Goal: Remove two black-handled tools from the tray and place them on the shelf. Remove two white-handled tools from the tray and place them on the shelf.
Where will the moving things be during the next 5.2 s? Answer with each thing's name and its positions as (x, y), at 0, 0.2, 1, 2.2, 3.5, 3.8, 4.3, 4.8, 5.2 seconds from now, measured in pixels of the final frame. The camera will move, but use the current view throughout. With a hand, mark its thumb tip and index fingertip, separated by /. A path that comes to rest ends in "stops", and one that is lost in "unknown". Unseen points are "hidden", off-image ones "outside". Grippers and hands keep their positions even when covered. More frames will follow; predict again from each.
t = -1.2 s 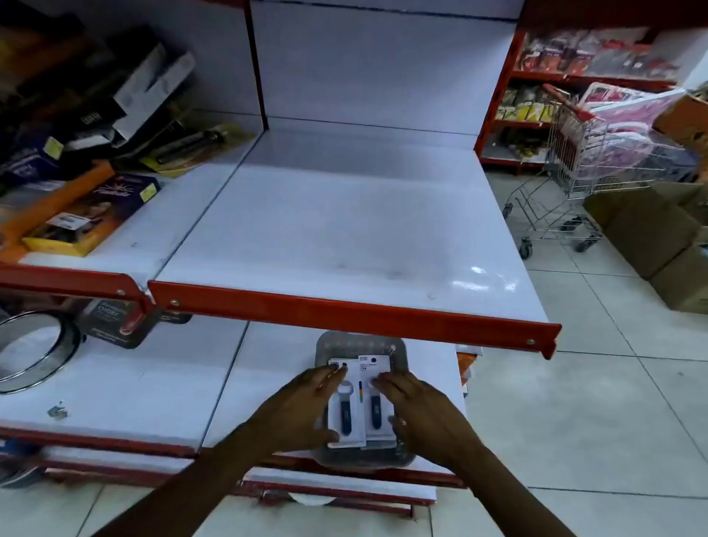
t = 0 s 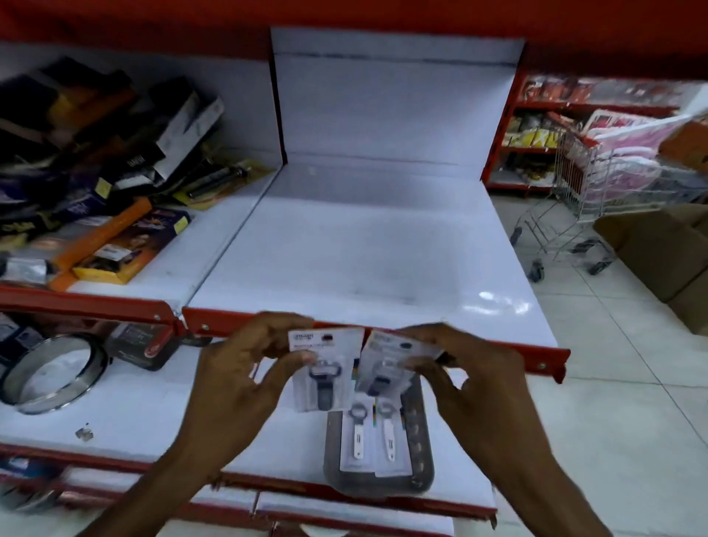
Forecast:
packaged black-handled bottle opener: (324, 371) (314, 280) (326, 277) (339, 294) stops
packaged black-handled bottle opener: (387, 367) (420, 263) (398, 284) (384, 299) stops
packaged white-handled bottle opener: (358, 433) (358, 433) (358, 433) (358, 433) (357, 429) (344, 397) (401, 269) (431, 274) (434, 282)
packaged white-handled bottle opener: (389, 434) (389, 434) (389, 434) (389, 434) (392, 426) (399, 405) (499, 253) (482, 283) (494, 287)
left hand: (310, 355)/(312, 329) (289, 221)/(277, 181) (322, 301)/(338, 260) (336, 339)/(336, 316) (358, 429)/(364, 381) (342, 403)/(340, 387) (380, 237)/(362, 196) (428, 251)/(414, 223) (428, 300)/(429, 255)
right hand: (416, 362)/(398, 335) (457, 222)/(444, 168) (393, 292)/(390, 269) (426, 335)/(413, 321) (396, 427)/(383, 376) (411, 398)/(404, 392) (518, 210)/(516, 187) (491, 254)/(499, 247) (467, 288)/(478, 279)

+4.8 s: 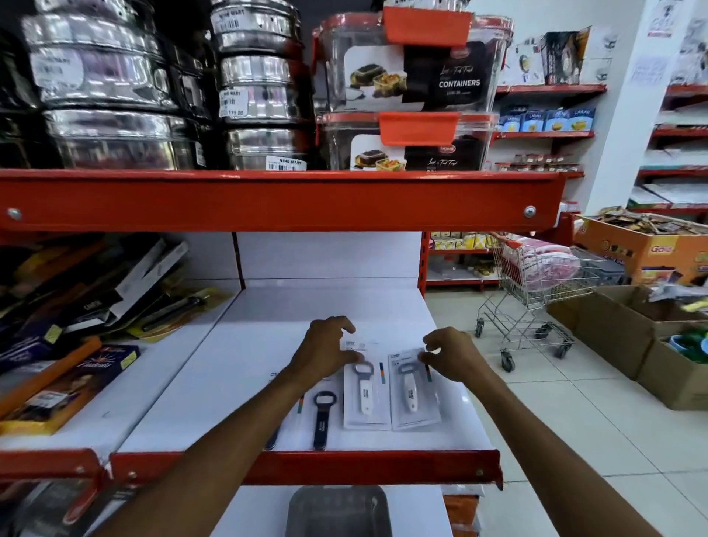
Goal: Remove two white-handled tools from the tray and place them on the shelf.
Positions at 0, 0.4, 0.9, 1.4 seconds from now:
packaged white-handled bottle opener: (365, 384) (366, 392) (370, 410) (369, 412)
packaged white-handled bottle opener: (412, 387) (415, 393) (419, 412) (416, 413)
left hand: (365, 360)/(352, 334) (367, 410)/(369, 363) (373, 430)/(376, 381) (359, 422)/(360, 363)
right hand: (423, 357)/(431, 348) (401, 393)/(414, 383) (403, 413)/(403, 380) (387, 407)/(392, 365)

